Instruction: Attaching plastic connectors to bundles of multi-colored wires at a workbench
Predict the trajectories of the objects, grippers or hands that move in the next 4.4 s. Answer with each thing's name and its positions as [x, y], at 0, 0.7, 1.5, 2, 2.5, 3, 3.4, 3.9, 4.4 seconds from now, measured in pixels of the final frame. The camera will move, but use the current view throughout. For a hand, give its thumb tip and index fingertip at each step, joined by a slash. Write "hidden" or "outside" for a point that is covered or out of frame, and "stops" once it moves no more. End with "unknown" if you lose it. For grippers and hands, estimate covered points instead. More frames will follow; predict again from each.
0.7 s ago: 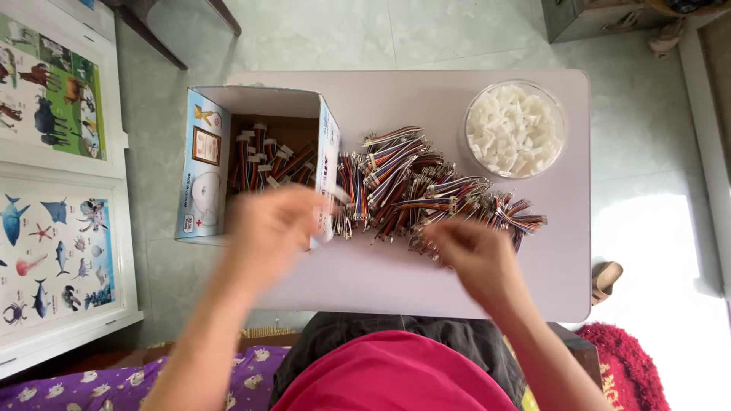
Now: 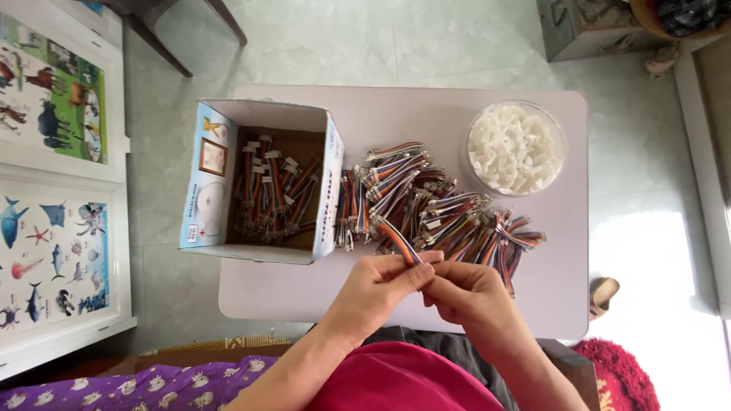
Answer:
multi-colored ribbon wire: [402, 244] [410, 283] [413, 265] [415, 300] [410, 303] [404, 304] [401, 303] [402, 308] [403, 313]
small white plastic connector: hidden hidden [441, 278] [433, 285] [423, 299] [421, 301] [417, 299] [417, 304] [418, 308]
left hand: [431, 270]/[444, 262] [413, 265]/[434, 263] [419, 280]/[426, 293] [413, 307]/[414, 330] [413, 312]/[410, 335] [406, 312]/[405, 329] [405, 315]/[398, 332] [404, 318]/[397, 334] [403, 321]/[397, 337]
right hand: [423, 276]/[424, 297] [433, 302]/[420, 300] [442, 288]/[423, 243] [441, 276]/[421, 271] [425, 311]/[407, 290] [429, 310]/[413, 288] [428, 305]/[411, 284] [426, 310]/[413, 291] [426, 314]/[412, 296]

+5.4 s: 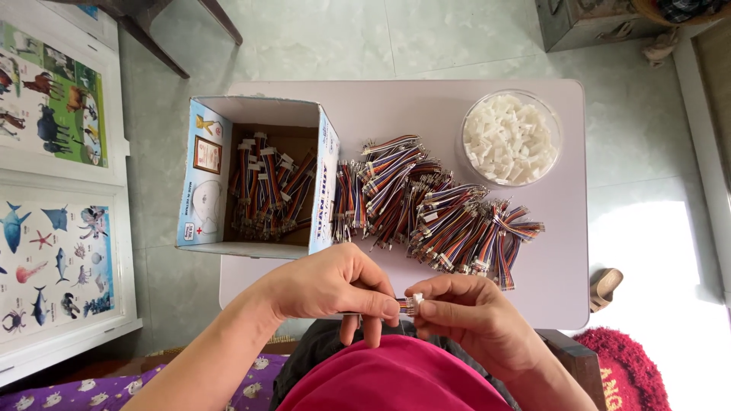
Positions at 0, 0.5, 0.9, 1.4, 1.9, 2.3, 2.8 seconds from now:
multi-colored ribbon wire: [401, 305] [412, 306] [413, 305] [410, 299] stops
small white plastic connector: [418, 301] [429, 297] [429, 291] [429, 291] [428, 287] [428, 294] [425, 295]
left hand: [399, 313]/[393, 327] [410, 315]/[410, 328] [411, 314]/[411, 326] [408, 311]/[410, 322] [411, 308]/[417, 318] stops
right hand: [423, 310]/[411, 296] [436, 300]/[421, 288] [436, 299]/[423, 283] [434, 296]/[423, 282] [435, 293]/[424, 275] [433, 293]/[424, 300] [428, 295]/[421, 296]

